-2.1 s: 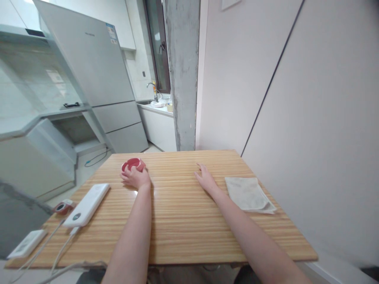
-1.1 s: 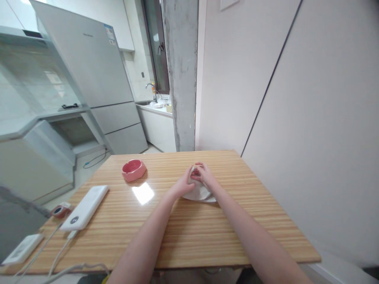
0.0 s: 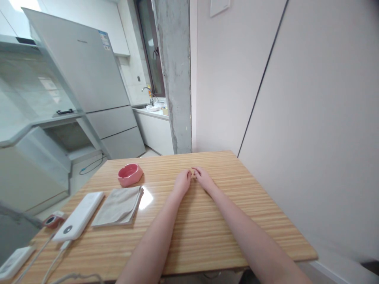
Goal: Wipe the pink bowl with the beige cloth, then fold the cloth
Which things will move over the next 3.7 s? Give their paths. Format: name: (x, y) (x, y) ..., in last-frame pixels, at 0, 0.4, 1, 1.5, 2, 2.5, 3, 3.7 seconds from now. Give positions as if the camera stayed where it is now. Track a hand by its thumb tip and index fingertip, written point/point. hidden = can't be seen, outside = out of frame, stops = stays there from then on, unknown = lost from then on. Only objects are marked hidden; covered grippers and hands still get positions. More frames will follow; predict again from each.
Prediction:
pink bowl: (130, 175) (130, 175) (130, 175) (130, 175) (130, 175) (130, 175) (131, 172) (189, 174)
left hand: (191, 173)/(193, 176) (191, 174)/(193, 176) (191, 174)/(193, 177) (191, 174)/(193, 177) (191, 174)/(193, 177) (176, 164)/(177, 164) (140, 173)/(137, 172) (194, 182)/(193, 182)

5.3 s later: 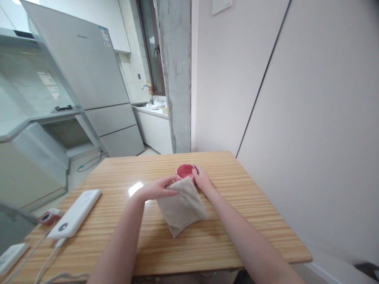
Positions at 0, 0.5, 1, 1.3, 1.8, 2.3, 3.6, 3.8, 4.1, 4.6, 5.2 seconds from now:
pink bowl: (186, 173) (185, 174) (184, 175) (184, 175) (181, 165) (177, 167) stops
beige cloth: (181, 205) (187, 180) (188, 170) (189, 172) (187, 168) (187, 171) stops
left hand: (177, 192)/(180, 187) (182, 170)/(182, 168) unknown
right hand: (192, 169)/(189, 165) (191, 175)/(191, 174) (189, 179)/(188, 177) (185, 185)/(186, 180) (184, 179)/(181, 177) (184, 177)/(181, 175) (181, 180)/(179, 181) stops

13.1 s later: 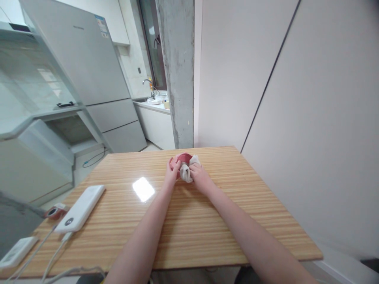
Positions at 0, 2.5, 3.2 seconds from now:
pink bowl: (182, 163) (184, 168) (188, 168)
beige cloth: (188, 170) (192, 168) (196, 167)
left hand: (181, 162)/(175, 158) (175, 160)/(182, 160) (183, 163)/(189, 162)
right hand: (188, 175)/(183, 173) (188, 173)/(187, 169) (191, 171)/(192, 170)

